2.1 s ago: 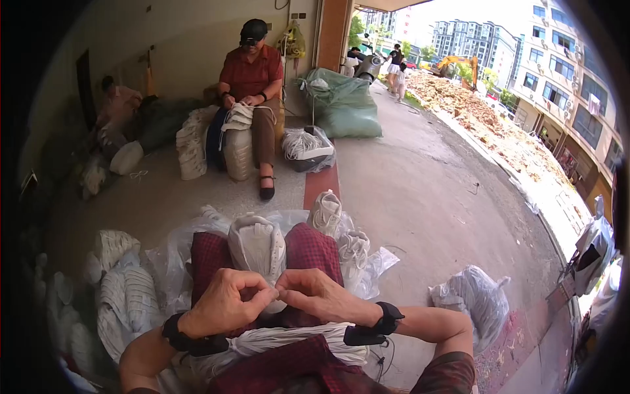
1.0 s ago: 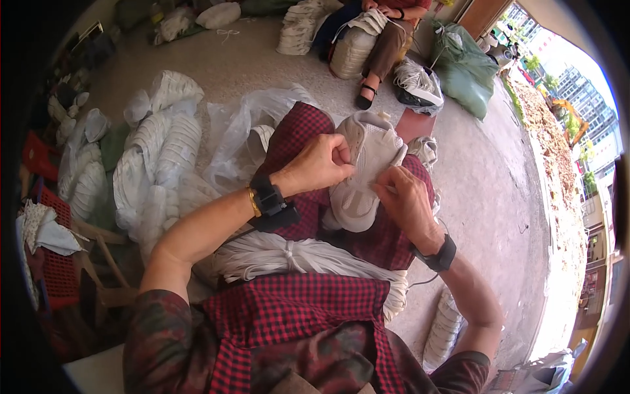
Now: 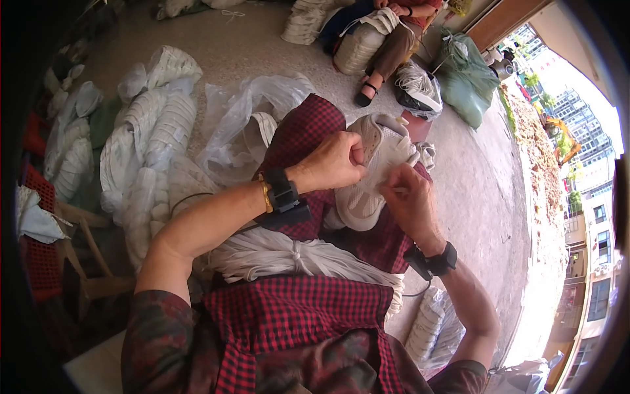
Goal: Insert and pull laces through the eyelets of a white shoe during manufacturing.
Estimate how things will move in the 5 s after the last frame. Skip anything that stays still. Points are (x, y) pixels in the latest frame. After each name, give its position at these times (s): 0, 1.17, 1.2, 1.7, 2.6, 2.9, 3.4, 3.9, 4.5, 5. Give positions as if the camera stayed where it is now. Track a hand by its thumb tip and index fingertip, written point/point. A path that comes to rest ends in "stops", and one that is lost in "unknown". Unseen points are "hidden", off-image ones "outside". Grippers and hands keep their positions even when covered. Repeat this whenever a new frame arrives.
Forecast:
white shoelace: (373, 183) (371, 173) (372, 174) (370, 167) (366, 167) (368, 180) (368, 173) (297, 125) (342, 169) (346, 159)
left hand: (364, 170)/(356, 161) (366, 168)/(358, 159) (366, 168)/(358, 159) (368, 165)/(361, 155) (365, 164)/(357, 155) (361, 169)/(359, 163) (355, 175)/(355, 171) (156, 48)/(159, 43) (308, 112)/(323, 72) (382, 132)/(369, 118)
right hand: (384, 188)/(394, 185) (383, 180)/(388, 172) (383, 182)/(388, 173) (379, 181)/(381, 177) (376, 184)/(375, 180) (380, 183)/(382, 180) (377, 188)/(382, 185) (377, 192)/(379, 176) (388, 192)/(404, 180) (396, 134)/(394, 135)

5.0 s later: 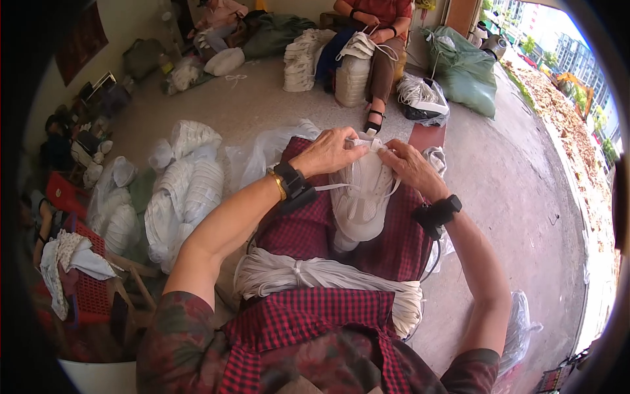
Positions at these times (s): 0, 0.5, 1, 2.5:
left hand: (366, 152)/(354, 144) (362, 155)/(341, 158) (363, 155)/(342, 160) (266, 167)/(262, 167)
right hand: (380, 149)/(384, 151) (367, 167)/(381, 156) (365, 170)/(375, 157) (407, 206)/(412, 199)

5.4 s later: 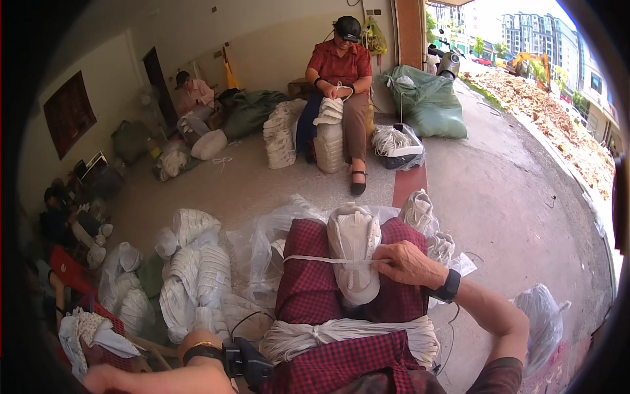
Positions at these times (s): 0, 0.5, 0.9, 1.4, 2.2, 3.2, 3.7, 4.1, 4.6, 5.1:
white shoelace: (337, 261) (347, 263) (356, 259) (361, 262) (355, 262) (347, 262) (344, 265) (360, 262) (351, 257) (351, 268)
right hand: (373, 268)/(375, 264) (388, 265)/(394, 263) (389, 262)/(391, 255) (388, 264)/(394, 260) (387, 264)/(381, 252) (573, 252)/(573, 251) (602, 270)/(602, 266) unknown

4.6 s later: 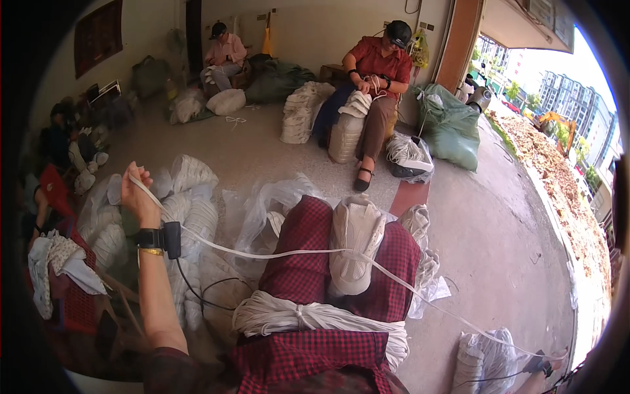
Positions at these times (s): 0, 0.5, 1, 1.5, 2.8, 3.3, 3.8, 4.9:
white shoelace: (349, 251) (344, 261) (349, 256) (350, 256) (350, 261) (349, 271) (333, 264) (340, 262)
left hand: (133, 164)/(135, 162) (313, 164)/(316, 163) (334, 236)/(333, 234) (331, 250)/(327, 249) (335, 256)/(340, 248) (329, 259)/(338, 249) (322, 262)/(330, 252) (331, 251)/(331, 248)
right hand: (558, 335)/(560, 331) (487, 204)/(483, 199) (372, 246)/(373, 246) (369, 267)/(378, 262) (367, 266)/(366, 253) (360, 266)/(357, 251) (359, 273)/(361, 259) (357, 260)/(349, 252)

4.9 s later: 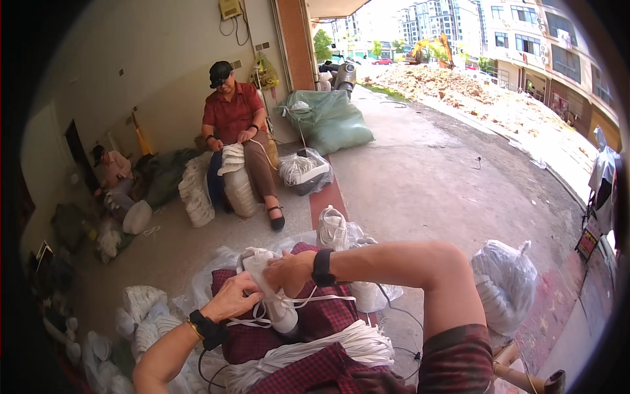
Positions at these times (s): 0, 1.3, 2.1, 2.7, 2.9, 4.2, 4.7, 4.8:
white shoelace: (276, 301) (289, 304) (280, 292) (279, 292) (279, 294) (203, 239) (203, 210) (223, 223)
white shoe: (270, 288) (275, 289) (277, 288) (270, 291) (269, 291) (258, 293) stops
left hand: (260, 298)/(261, 295) (263, 298)/(261, 300) (251, 268)/(261, 264) (259, 264)/(271, 270) (264, 267)/(277, 271) (106, 32)/(113, 26) unknown
right hand: (289, 291)/(280, 288) (280, 286)/(285, 281) (270, 265)/(283, 264) (272, 254)/(272, 268) (271, 254)/(270, 266) (209, 239)/(209, 217) (191, 180)/(185, 205) (222, 220)/(220, 239)

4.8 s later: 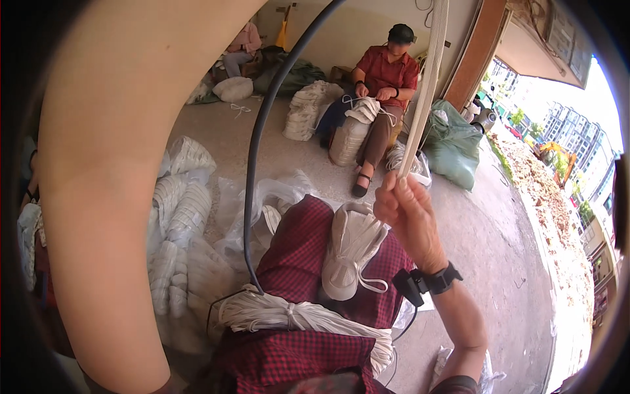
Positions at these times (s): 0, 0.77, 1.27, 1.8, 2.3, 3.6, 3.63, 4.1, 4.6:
white shoelace: (402, 177) (356, 263) (356, 263) (350, 260) (351, 264) (355, 263) (353, 263) (370, 247) (358, 261)
right hand: (404, 175)/(384, 186) (371, 195)/(362, 209) (374, 195)/(367, 210) (366, 206)/(365, 207) (365, 199)/(361, 203) (359, 206)/(359, 201) (357, 207)/(358, 202) (360, 208)/(360, 201) (363, 201)/(361, 204)

